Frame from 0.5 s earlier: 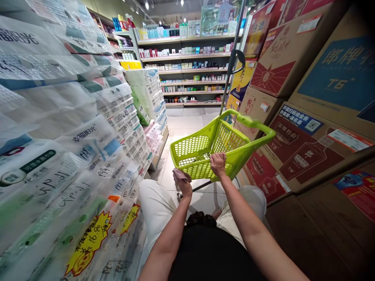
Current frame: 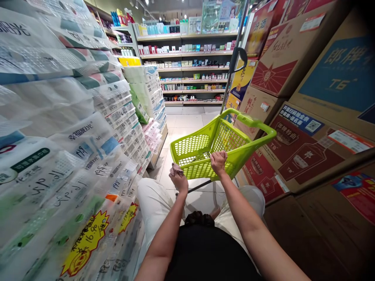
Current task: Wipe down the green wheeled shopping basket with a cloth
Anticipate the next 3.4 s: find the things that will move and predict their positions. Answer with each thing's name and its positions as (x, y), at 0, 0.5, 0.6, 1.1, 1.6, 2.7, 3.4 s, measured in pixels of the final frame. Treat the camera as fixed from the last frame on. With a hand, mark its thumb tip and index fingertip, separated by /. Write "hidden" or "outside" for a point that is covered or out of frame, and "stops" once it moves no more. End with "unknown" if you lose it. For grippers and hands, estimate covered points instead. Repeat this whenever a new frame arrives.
small pinkish-grey cloth: (177, 170) (186, 176) (184, 173) (178, 169) (180, 172) (179, 166) (182, 168)
left hand: (181, 174)/(176, 168) (185, 179)/(182, 170) (185, 178)/(182, 169) (181, 176)/(179, 167) (184, 181)/(182, 170) (183, 174)/(183, 165) (182, 173)/(184, 164)
right hand: (212, 155)/(212, 160) (218, 155)/(218, 161) (216, 156)/(216, 161) (216, 160)/(217, 167) (216, 158)/(218, 165) (219, 159)/(221, 166) (221, 160)/(223, 166)

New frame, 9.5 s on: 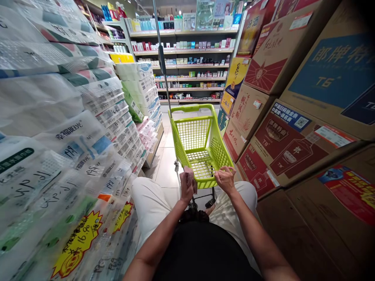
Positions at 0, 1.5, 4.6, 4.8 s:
green wheeled shopping basket: (199, 148) (200, 150) (187, 147) (185, 147)
small pinkish-grey cloth: (190, 176) (187, 153) (163, 144) (172, 153)
left hand: (193, 177)/(190, 175) (186, 160)/(190, 155) (165, 147)/(164, 145) (173, 152)/(173, 152)
right hand: (216, 172)/(217, 179) (222, 172)/(223, 179) (198, 162)/(201, 168) (198, 162)/(201, 168)

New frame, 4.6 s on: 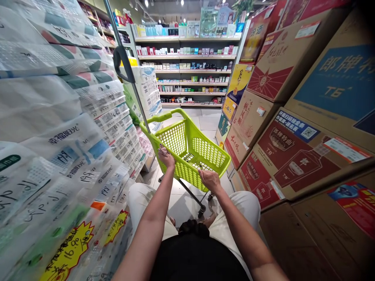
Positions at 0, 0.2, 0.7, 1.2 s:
small pinkish-grey cloth: (163, 149) (172, 159) (159, 149) (158, 144)
left hand: (165, 153)/(164, 150) (173, 158)/(173, 158) (160, 151)/(160, 150) (160, 149)/(160, 144)

